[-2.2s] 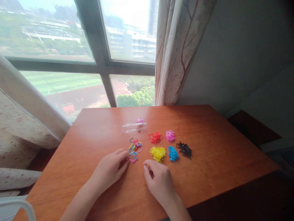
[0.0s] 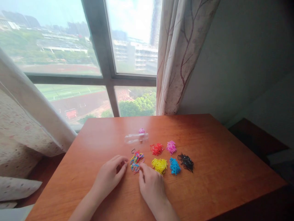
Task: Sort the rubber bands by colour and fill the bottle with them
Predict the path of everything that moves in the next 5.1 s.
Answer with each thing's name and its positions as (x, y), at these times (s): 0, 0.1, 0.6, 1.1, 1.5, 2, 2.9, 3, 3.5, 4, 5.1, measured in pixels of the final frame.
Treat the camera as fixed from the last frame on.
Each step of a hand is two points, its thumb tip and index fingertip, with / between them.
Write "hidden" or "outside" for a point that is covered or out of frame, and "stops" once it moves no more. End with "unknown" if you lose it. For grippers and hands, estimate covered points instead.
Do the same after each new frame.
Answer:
red rubber band: hidden (136, 172) (137, 173) (154, 154) (156, 151) hidden hidden hidden hidden hidden hidden
blue rubber band: hidden hidden hidden hidden hidden (135, 170) (165, 173) (175, 170) (177, 165) hidden hidden
left hand: (126, 164)/(128, 165) (127, 164)/(130, 165) (127, 165)/(131, 166) (127, 164)/(130, 166) (127, 164)/(131, 166) (127, 167)/(132, 167) (129, 167)/(132, 169) (129, 168)/(133, 168) stops
right hand: (143, 172)/(139, 170) (143, 171)/(138, 169) (142, 173)/(139, 176) (157, 156)/(155, 159) (159, 152)/(158, 155) (141, 172)/(135, 170) (168, 175)/(167, 176) (177, 171)/(177, 172) (180, 165)/(178, 167) (162, 168)/(158, 170) (142, 171)/(139, 174)

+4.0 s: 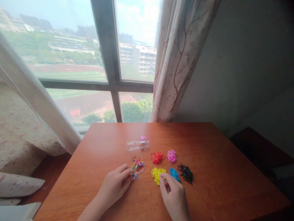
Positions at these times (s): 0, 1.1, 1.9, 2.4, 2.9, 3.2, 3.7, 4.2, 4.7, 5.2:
blue rubber band: (136, 177) (137, 176) (136, 175) (151, 169) (175, 173) hidden hidden hidden hidden hidden
pink rubber band: hidden (136, 178) (135, 178) hidden hidden hidden (176, 160) (175, 153) hidden hidden
left hand: (131, 176)/(135, 176) (132, 175)/(136, 177) (132, 175)/(134, 176) (146, 169)/(147, 172) (173, 176)/(176, 175) (159, 166)/(161, 166) (127, 168)/(129, 168) (127, 169)/(130, 170) (129, 170)/(132, 170) (128, 173)/(134, 174)
right hand: (162, 178)/(158, 179) (142, 180)/(140, 182) (138, 178)/(136, 182) (141, 186)/(137, 189) (142, 192)/(135, 183) (142, 187)/(137, 188) (179, 163)/(177, 162) (178, 153)/(176, 156) (173, 158)/(170, 159) (144, 188)/(141, 196)

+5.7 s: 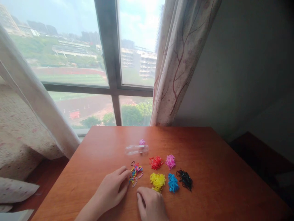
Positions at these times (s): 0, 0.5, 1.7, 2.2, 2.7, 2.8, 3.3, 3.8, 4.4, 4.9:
pink rubber band: (134, 184) (136, 183) (169, 158) hidden hidden hidden hidden hidden hidden hidden
left hand: (127, 181)/(132, 182) (131, 184)/(133, 188) (165, 160)/(167, 161) (167, 158)/(168, 157) (133, 166)/(135, 166) (130, 168)/(133, 167) (128, 175)/(127, 178) (127, 176)/(127, 180) (125, 179)/(128, 181) (126, 179)/(128, 182)
right hand: (142, 194)/(138, 199) (142, 195)/(140, 201) (142, 195)/(139, 200) (141, 195)/(138, 199) (143, 193)/(139, 197) (142, 193)/(139, 197) (142, 191)/(139, 194) (133, 184)/(130, 185) (135, 181)/(132, 184) (138, 189)/(133, 187)

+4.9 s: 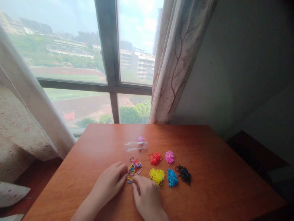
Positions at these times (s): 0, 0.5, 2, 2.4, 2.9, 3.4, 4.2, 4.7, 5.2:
blue rubber band: (130, 182) (130, 185) (175, 173) (175, 174) hidden hidden hidden hidden hidden
yellow rubber band: (129, 179) (129, 179) (129, 179) (129, 179) (130, 179) (135, 176) (153, 170) hidden hidden
left hand: (125, 175)/(126, 178) (123, 175)/(126, 178) (125, 174)/(127, 176) (124, 174)/(127, 177) (123, 178)/(126, 181) (131, 176)/(133, 180) (149, 171)/(150, 171) (128, 164)/(132, 158) (128, 172)/(131, 174)
right hand: (137, 185)/(132, 183) (137, 188)/(133, 190) (177, 174)/(175, 178) (178, 175)/(175, 177) (147, 189)/(143, 192) (144, 195)/(140, 199) (143, 194)/(139, 198) (143, 194)/(139, 199) (140, 181)/(142, 165)

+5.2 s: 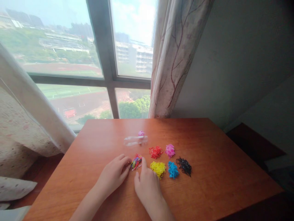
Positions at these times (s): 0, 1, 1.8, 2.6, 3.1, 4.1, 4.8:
yellow rubber band: (134, 163) (133, 169) (152, 165) (162, 166) hidden hidden hidden
black rubber band: hidden hidden hidden (132, 172) (132, 172) (136, 176) (137, 178)
left hand: (128, 166)/(131, 167) (129, 169)/(131, 171) (128, 170)/(131, 171) (126, 170)/(126, 174) (124, 172)/(126, 176) (128, 176)/(131, 178) (126, 168)/(126, 170)
right hand: (140, 174)/(142, 159) (138, 174)/(135, 172) (155, 168)/(152, 168) (165, 168)/(163, 167) (143, 180)/(140, 183) (139, 180)/(137, 173) (140, 181)/(136, 175)

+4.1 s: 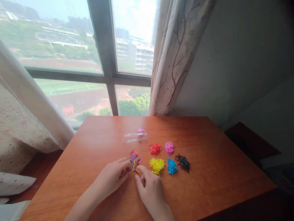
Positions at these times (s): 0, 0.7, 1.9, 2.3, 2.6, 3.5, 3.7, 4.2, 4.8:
black rubber band: (136, 172) (137, 174) (188, 164) (187, 164) (187, 164) hidden hidden hidden hidden
blue rubber band: (128, 171) (128, 171) (128, 171) (128, 171) (128, 171) (128, 169) (140, 163) (171, 162) hidden
left hand: (128, 172)/(131, 174) (125, 164)/(125, 166) (125, 167)/(124, 171) (125, 166)/(124, 170) (125, 166)/(124, 171) (124, 170)/(126, 173) (138, 164)/(139, 167) (169, 160)/(170, 161) (158, 157)/(159, 158)
right hand: (139, 176)/(136, 169) (139, 177)/(136, 171) (190, 165)/(190, 165) (189, 166)/(189, 165) (190, 167)/(189, 165) (147, 181)/(142, 182) (145, 183)/(142, 186) (147, 185)/(144, 190) (146, 184)/(141, 185)

